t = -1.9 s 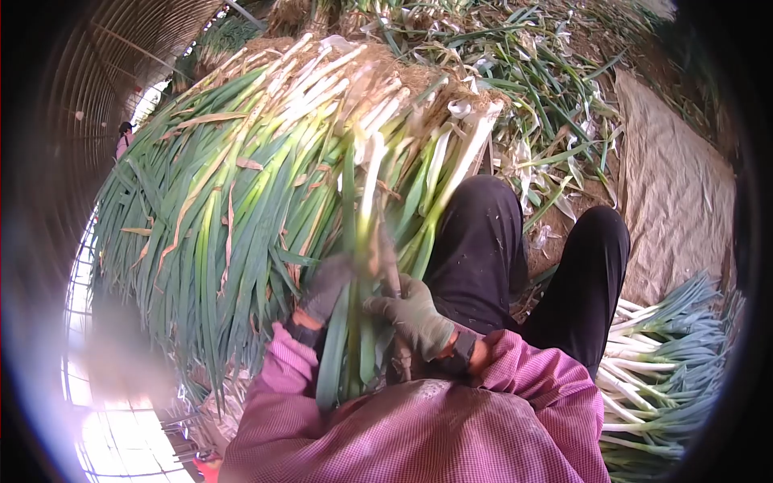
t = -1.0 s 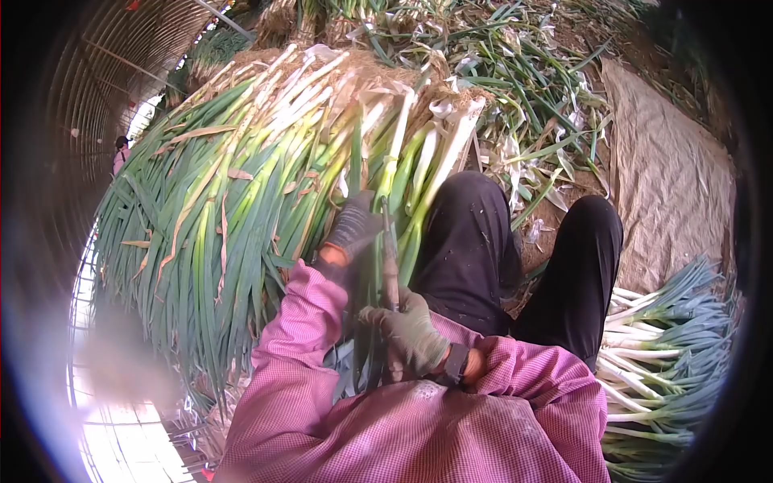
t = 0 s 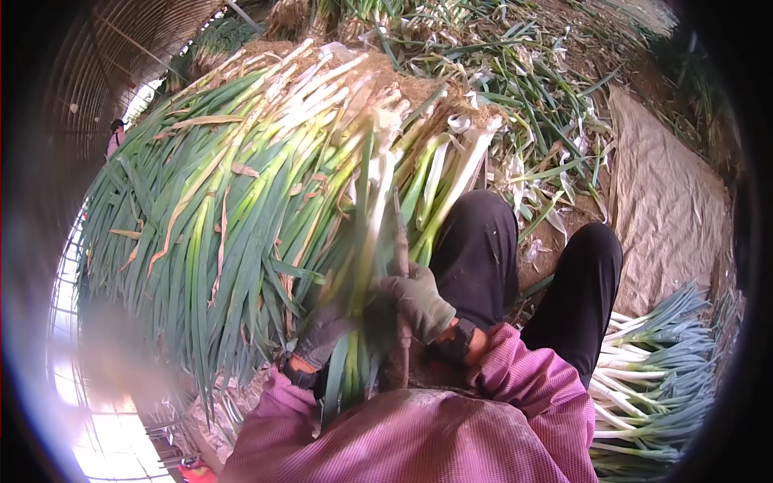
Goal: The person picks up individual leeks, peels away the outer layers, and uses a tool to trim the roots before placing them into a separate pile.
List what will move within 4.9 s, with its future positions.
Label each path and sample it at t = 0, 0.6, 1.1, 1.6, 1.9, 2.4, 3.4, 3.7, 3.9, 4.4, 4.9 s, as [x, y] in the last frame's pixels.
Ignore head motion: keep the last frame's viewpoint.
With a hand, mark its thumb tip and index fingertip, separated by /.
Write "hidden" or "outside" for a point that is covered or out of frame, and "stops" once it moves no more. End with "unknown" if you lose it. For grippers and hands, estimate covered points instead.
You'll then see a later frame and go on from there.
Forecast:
metal nozzle tool with hose: [401, 251] [387, 276] [452, 239] [400, 263] [403, 261] [426, 254] [391, 286] [402, 269] [413, 254] [410, 236] [408, 238]
long white-stemmed leek: [362, 266] [359, 297] [422, 232] [439, 195] stops
long white-stemmed leek: hidden hidden hidden [352, 169] [356, 204] [388, 209] [369, 226] [383, 222] [374, 237] [365, 260] [367, 256]
left hand: [359, 320]/[362, 280] [343, 328]/[354, 303] [404, 228]/[402, 225] [355, 179]/[346, 166] [372, 203]/[355, 198] [393, 219]/[382, 211] [373, 236]/[360, 221] [391, 246]/[385, 222] [384, 272]/[379, 244] [364, 310]/[357, 278] [372, 309]/[367, 277]
right hand: [376, 280]/[379, 275] [369, 306]/[369, 304] [412, 277]/[417, 257] [376, 293]/[380, 288] [378, 288]/[381, 287] [391, 290]/[397, 278] [372, 331]/[379, 322] [378, 305]/[381, 297] [384, 280]/[387, 274] [384, 256]/[387, 257] [384, 251]/[391, 255]

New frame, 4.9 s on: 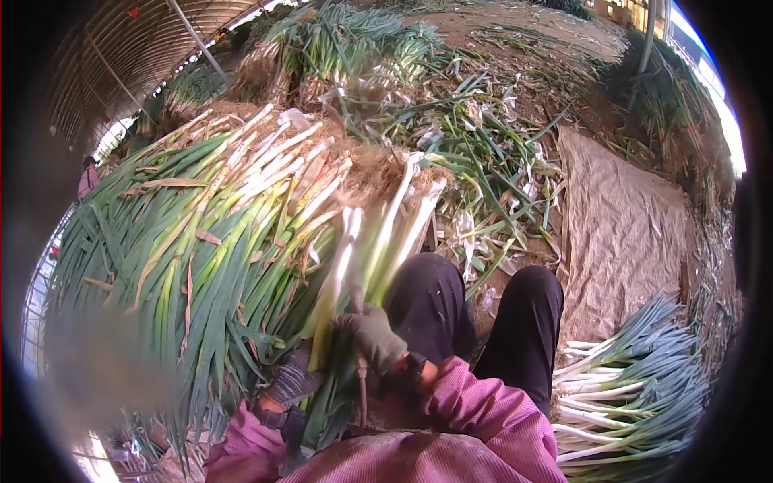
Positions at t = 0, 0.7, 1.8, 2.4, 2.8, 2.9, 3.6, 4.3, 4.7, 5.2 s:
metal nozzle tool with hose: [358, 302] [359, 306] [364, 308] [351, 315] [346, 325] [352, 325] [361, 321] [348, 333] [347, 343] [355, 317]
long white-stemmed leek: [321, 320] [309, 333] [355, 278] stops
slender white-stemmed leek: hidden hidden hidden [295, 243] [296, 247] [295, 243] [320, 270] [322, 269] [326, 280] [328, 282]
left hand: [329, 367]/[322, 338] [312, 359]/[317, 337] [326, 334]/[322, 310] [312, 241]/[291, 240] [304, 256]/[299, 250] [306, 256]/[301, 253] [335, 272]/[315, 263] [328, 275]/[321, 267] [331, 274]/[323, 265] [332, 285]/[323, 275]
right hand: [335, 315]/[343, 318] [335, 322]/[338, 321] [337, 340]/[340, 334] [328, 348]/[332, 340] [328, 360]/[332, 357] [329, 354]/[335, 353] [334, 341]/[338, 345] [327, 359]/[330, 356] [324, 368]/[329, 366] [330, 345]/[334, 345]

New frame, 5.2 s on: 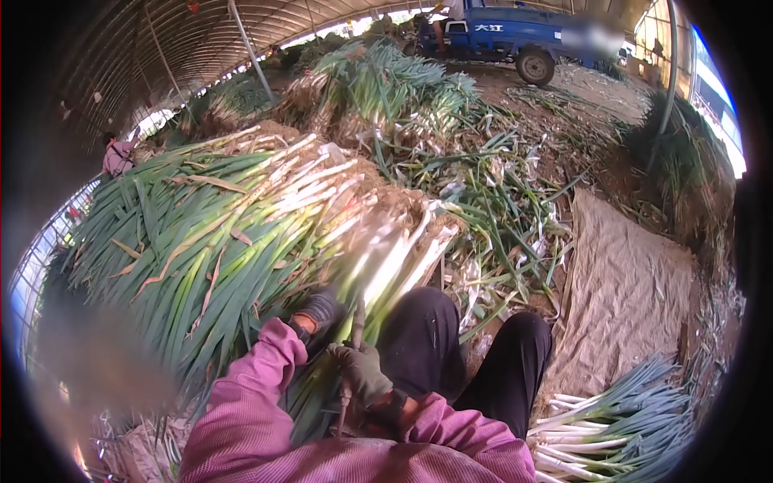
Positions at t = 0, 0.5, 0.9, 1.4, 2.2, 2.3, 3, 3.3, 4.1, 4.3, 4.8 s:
metal nozzle tool with hose: [358, 328] [341, 346] [342, 346] [348, 327] [338, 323] [341, 324] [348, 326] [344, 330] [363, 325] [341, 333] [333, 343]
slender white-stemmed leek: [338, 299] [318, 319] [310, 347] [319, 356] [310, 347] [310, 342] [314, 364] [301, 372] [344, 303] [317, 308] [317, 308]
thin curved leek: hidden hidden hidden hidden hidden hidden hidden hidden hidden [253, 246] [282, 259]
left hand: [341, 303]/[335, 293] [315, 344]/[308, 322] [313, 382]/[297, 358] [298, 391]/[294, 365] [303, 372]/[297, 352] [307, 363]/[304, 351] [308, 399]/[301, 380] [304, 393]/[296, 379] [323, 314]/[320, 302] [270, 254]/[262, 243] [285, 260]/[283, 245]
right hand: [331, 348]/[334, 349] [319, 365]/[323, 363] [318, 360]/[323, 361] [325, 342]/[328, 348] [316, 336]/[321, 344] [315, 340]/[320, 345] [324, 339]/[327, 345] [325, 345]/[326, 353] [336, 349]/[338, 346] [319, 361]/[322, 354] [312, 369]/[319, 361]

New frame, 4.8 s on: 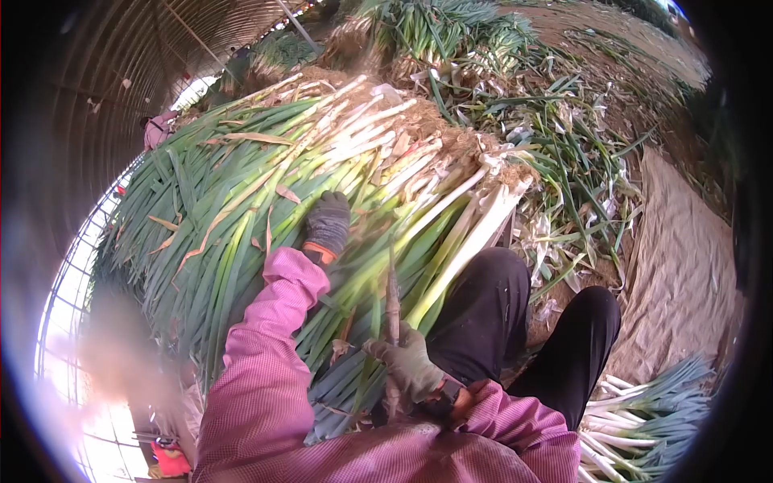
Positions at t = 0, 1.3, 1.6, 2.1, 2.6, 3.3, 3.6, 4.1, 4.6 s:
metal nozzle tool with hose: [393, 314] [359, 338] [349, 330] [325, 324] [355, 349] [361, 340] [361, 329] [353, 332] [365, 314]
thin curved leek: [336, 215] [346, 294] [336, 325] [317, 363] [367, 284] [359, 298] [344, 328] [336, 353] [336, 359]
left hand: [339, 215]/[335, 199] [344, 326]/[333, 313] [339, 349]/[329, 333] [320, 395]/[310, 377] [375, 290]/[378, 287] [354, 337]/[356, 325] [344, 362]/[341, 345] [342, 372]/[326, 351] [339, 376]/[329, 357]
right hand: [367, 346]/[376, 334] [344, 358]/[354, 353] [340, 349]/[349, 347] [323, 341]/[333, 341] [349, 368]/[358, 358] [348, 360]/[355, 353] [348, 349]/[355, 342] [353, 342]/[361, 346] [364, 334]/[371, 329]

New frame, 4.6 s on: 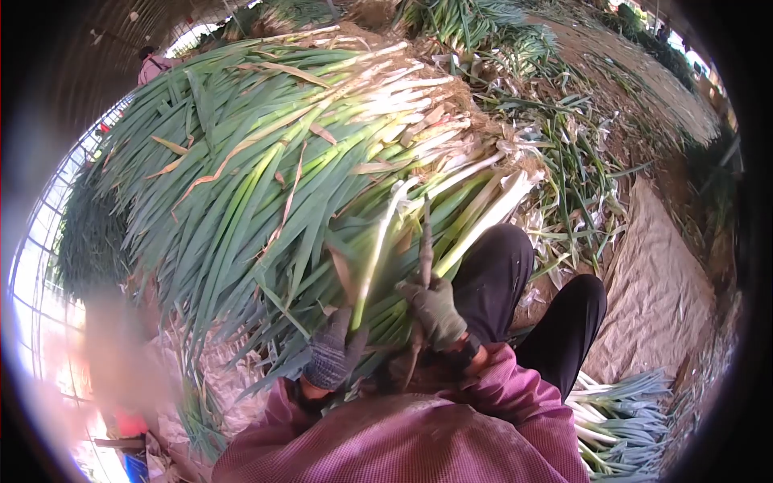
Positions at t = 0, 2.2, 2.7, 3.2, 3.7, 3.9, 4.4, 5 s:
metal nozzle tool with hose: [426, 258] [381, 258] [381, 258] [381, 258] [458, 203] [458, 213] [500, 345] [505, 349]
slender white-stemmed leek: [417, 203] [417, 203] [417, 203] [417, 203] [409, 210] [411, 211] [402, 240] [414, 263]
thin curved leek: [359, 312] [276, 367] hidden hidden hidden hidden hidden hidden
left hand: [360, 330]/[352, 308] [276, 384]/[262, 367] [133, 335]/[118, 330] [373, 242]/[373, 230] [392, 218]/[394, 213] [400, 216]/[399, 210] [401, 253]/[397, 245] [430, 269]/[424, 279]
right hand: [398, 285]/[401, 281] [528, 168]/[530, 172] [396, 283]/[392, 274] [569, 142]/[577, 131] [448, 236]/[444, 225] [427, 241]/[422, 235] [488, 358]/[491, 340] [502, 234]/[494, 236]

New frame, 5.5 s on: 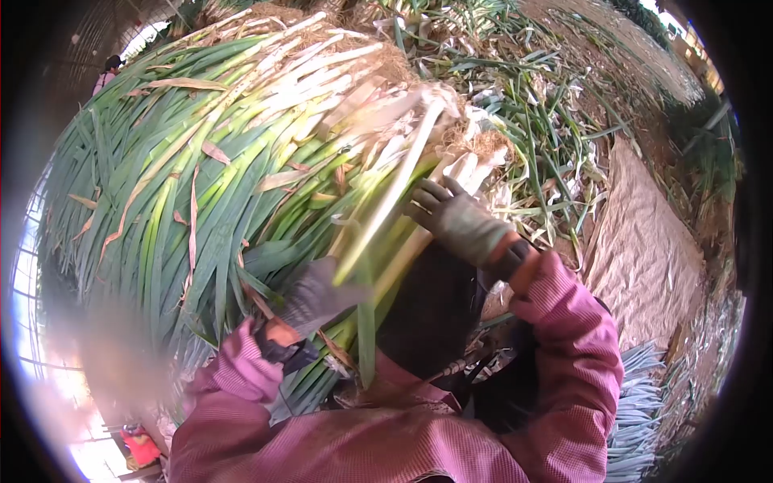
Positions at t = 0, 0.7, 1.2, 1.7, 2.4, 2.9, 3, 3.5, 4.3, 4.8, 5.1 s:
slender white-stemmed leek: [344, 268] [287, 226] [410, 223] stops
bunch of thick leeks: [402, 256] [427, 277] [450, 297] [439, 295] [405, 297] [411, 300] [412, 298] [409, 321] [390, 305] [392, 308] [394, 312]
left hand: [366, 286]/[346, 285] [302, 242]/[284, 230] [434, 334]/[455, 310] [416, 342]/[442, 320] [392, 340]/[399, 325] [416, 347]/[412, 332] [416, 347]/[411, 334] [397, 357]/[378, 332] [398, 336]/[401, 317] [402, 343]/[400, 323] [410, 342]/[406, 325]
right hand: [434, 226]/[409, 208] [484, 231]/[475, 211] [516, 254]/[510, 231] [513, 252]/[515, 212] [586, 181]/[590, 166] [573, 170]/[577, 169] [552, 170]/[564, 149] [584, 157]/[576, 154] [535, 252]/[547, 209] [563, 188]/[569, 171] [500, 267]/[503, 249]

